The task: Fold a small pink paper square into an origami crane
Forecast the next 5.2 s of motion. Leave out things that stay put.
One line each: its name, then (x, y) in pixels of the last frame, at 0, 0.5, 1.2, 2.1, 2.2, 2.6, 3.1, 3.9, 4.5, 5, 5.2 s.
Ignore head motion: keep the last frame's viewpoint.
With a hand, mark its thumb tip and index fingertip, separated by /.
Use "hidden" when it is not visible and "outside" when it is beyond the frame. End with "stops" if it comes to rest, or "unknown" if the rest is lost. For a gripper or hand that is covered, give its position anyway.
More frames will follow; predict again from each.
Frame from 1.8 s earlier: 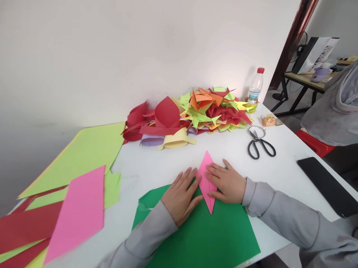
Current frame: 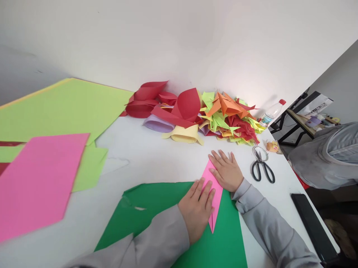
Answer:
left hand: (214, 204)/(214, 190) (210, 206)/(214, 191) (219, 225)/(216, 201) (215, 242)/(218, 240) (209, 216)/(219, 210) (206, 227)/(218, 221) (206, 234)/(217, 233) (209, 236)/(218, 232) (211, 239)/(218, 234) (213, 238)/(222, 233) (214, 235)/(220, 229)

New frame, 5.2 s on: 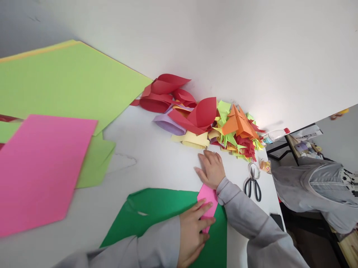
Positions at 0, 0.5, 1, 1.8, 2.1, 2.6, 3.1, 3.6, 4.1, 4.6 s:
folded pink origami paper: (208, 199) (206, 215) (208, 198) (212, 202) (203, 218) (205, 213) (205, 207) (204, 208) (204, 212) (201, 215)
left hand: (203, 247)/(209, 242) (204, 251)/(210, 242) (204, 244)/(212, 238) (202, 210)/(211, 196) (218, 190)/(222, 177) (215, 187)/(221, 176) (193, 222)/(203, 206) (197, 220)/(199, 208) (196, 226)/(201, 218) (193, 231)/(206, 210)
right hand: (195, 169)/(199, 155) (178, 182)/(185, 160) (210, 158)/(196, 157) (230, 180)/(218, 177) (215, 214)/(209, 209) (215, 227)/(209, 216) (215, 231)/(212, 219) (213, 234)/(211, 220) (217, 223)/(209, 217) (218, 227)/(209, 219)

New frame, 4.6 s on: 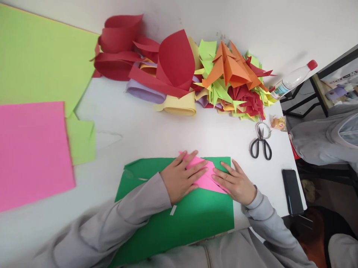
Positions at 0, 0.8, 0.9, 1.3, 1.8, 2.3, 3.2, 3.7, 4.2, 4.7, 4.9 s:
folded pink origami paper: (205, 175) (206, 175) (206, 175) (209, 176) (208, 175) (207, 173) (207, 174) (208, 173) (203, 173) (200, 171) (199, 170)
left hand: (199, 187)/(208, 170) (208, 185)/(211, 166) (209, 186)/(211, 165) (211, 183)/(213, 163) (211, 184)/(213, 162) (210, 192)/(211, 161) (200, 172)/(210, 162) (200, 171)/(211, 162) (201, 177)/(208, 164) (206, 191)/(197, 160) (203, 185)/(190, 157)
right hand: (222, 183)/(212, 178) (208, 177)/(210, 162) (209, 179)/(211, 164) (217, 191)/(217, 181) (215, 189)/(215, 176) (204, 198)/(207, 177) (211, 197)/(209, 190) (235, 203)/(228, 200) (196, 195)/(205, 168) stops

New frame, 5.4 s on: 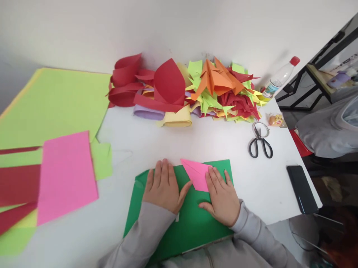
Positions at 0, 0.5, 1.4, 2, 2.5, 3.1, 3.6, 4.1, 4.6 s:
left hand: (191, 180)/(173, 159) (211, 185)/(204, 164) (196, 180)/(187, 161) (196, 182)/(187, 162) (195, 184)/(187, 164) (195, 186)/(196, 167) (193, 183)/(193, 162) (192, 180)/(191, 159) (204, 191)/(203, 173)
right hand: (199, 203)/(206, 173) (202, 198)/(205, 173) (197, 201)/(205, 174) (196, 199)/(205, 172) (194, 203)/(202, 172) (194, 206)/(195, 179) (195, 206)/(195, 180) (222, 193)/(222, 175) (226, 182)/(222, 174)

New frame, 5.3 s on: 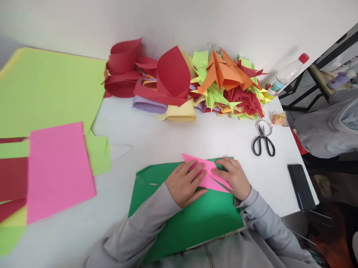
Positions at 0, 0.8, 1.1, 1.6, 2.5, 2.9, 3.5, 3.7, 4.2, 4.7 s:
folded pink origami paper: (209, 175) (208, 159) stops
left hand: (205, 188)/(206, 172) (203, 161)/(206, 155) (200, 157)/(205, 154) (199, 161)/(206, 159) (200, 161)/(205, 160) (202, 162)/(209, 157) stops
right hand: (217, 175)/(211, 172) (215, 157)/(211, 155) (214, 156)/(210, 154) (209, 151)/(211, 154) (209, 147)/(216, 149) (209, 147)/(217, 149) (212, 146)/(216, 148) (211, 146)/(215, 146) (211, 153)/(215, 136) (214, 152)/(215, 135)

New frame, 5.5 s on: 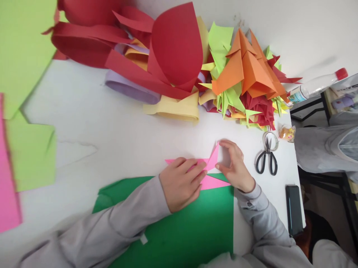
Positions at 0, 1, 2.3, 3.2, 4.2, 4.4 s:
left hand: (201, 182)/(206, 173) (202, 182)/(205, 174) (198, 180)/(206, 175) (195, 173)/(197, 172) (198, 187)/(204, 184) (196, 187)/(203, 184)
right hand: (219, 163)/(219, 145) (216, 165)/(219, 141) (207, 168)/(218, 141) (216, 189)/(227, 185) (214, 184)/(210, 178) (212, 191)/(203, 188)

